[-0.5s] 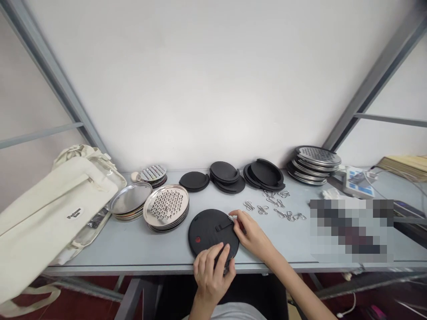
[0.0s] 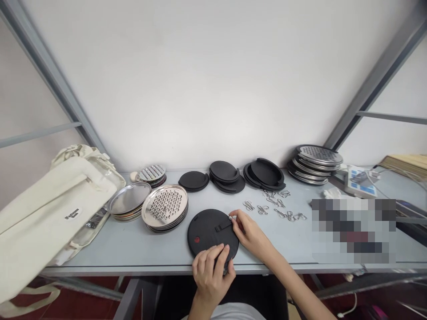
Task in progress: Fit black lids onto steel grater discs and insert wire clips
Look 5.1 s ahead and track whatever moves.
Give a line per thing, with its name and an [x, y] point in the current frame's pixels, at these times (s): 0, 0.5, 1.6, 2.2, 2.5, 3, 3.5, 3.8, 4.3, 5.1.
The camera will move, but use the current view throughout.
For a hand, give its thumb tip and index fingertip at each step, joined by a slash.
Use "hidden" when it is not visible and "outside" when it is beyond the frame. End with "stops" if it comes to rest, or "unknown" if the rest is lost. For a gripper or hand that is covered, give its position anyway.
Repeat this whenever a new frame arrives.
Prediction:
right hand: [234, 220]/[230, 219] [235, 220]/[230, 220] [235, 223]/[231, 218] [234, 223]/[231, 219] [234, 224]/[231, 219] [234, 225]/[230, 220] [234, 224]/[231, 222] [235, 220]/[231, 218] [239, 215]/[236, 219] [240, 214]/[237, 218]

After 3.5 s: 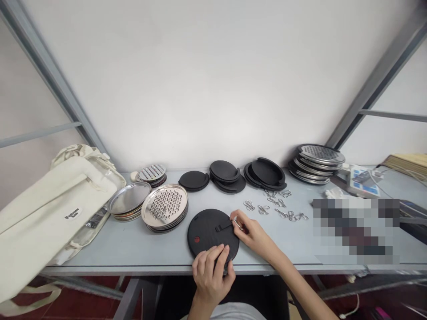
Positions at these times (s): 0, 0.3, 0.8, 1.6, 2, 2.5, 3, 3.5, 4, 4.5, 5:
right hand: [234, 224]/[231, 222] [235, 220]/[231, 218] [239, 215]/[236, 219] [240, 214]/[237, 218] [234, 218]/[238, 226] [234, 219]/[226, 216] [233, 222]/[225, 215] [235, 220]/[229, 213] [234, 221]/[227, 216] stops

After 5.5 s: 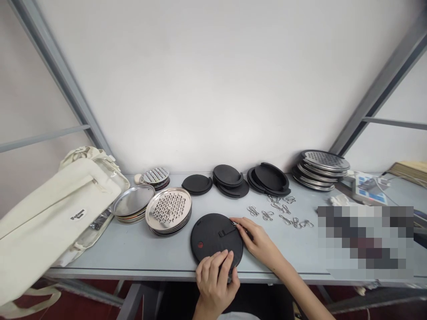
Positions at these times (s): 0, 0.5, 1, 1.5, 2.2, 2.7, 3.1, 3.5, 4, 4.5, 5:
right hand: [238, 225]/[228, 220] [239, 225]/[233, 223] [239, 223]/[234, 223] [238, 223]/[233, 225] [237, 228]/[234, 226] [237, 227]/[234, 225] [238, 227]/[234, 225] [237, 227]/[234, 225] [237, 228]/[234, 225] [237, 228]/[234, 226] [239, 225]/[232, 222]

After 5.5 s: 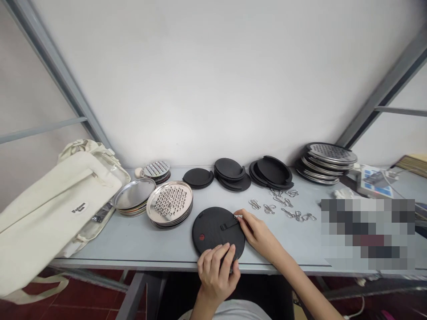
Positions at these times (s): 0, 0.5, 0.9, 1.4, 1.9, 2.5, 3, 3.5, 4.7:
metal wire clip: [238, 216] [237, 215] [237, 214] [238, 214] [237, 215] [239, 217] [236, 216] [238, 217] [231, 208]
left hand: [234, 259]/[235, 247] [234, 256]/[236, 243] [233, 256]/[236, 243] [234, 256]/[237, 244] [232, 250]/[235, 240] [230, 252]/[235, 241] [229, 226]/[233, 221] [230, 223]/[232, 209] [224, 259]/[227, 227]
right hand: [240, 218]/[234, 218] [243, 220]/[235, 218] [244, 220]/[235, 218] [244, 221]/[236, 219] [242, 222]/[235, 222] [242, 218]/[237, 211] [241, 219]/[238, 222] [242, 217]/[240, 221] [231, 208]/[235, 215]

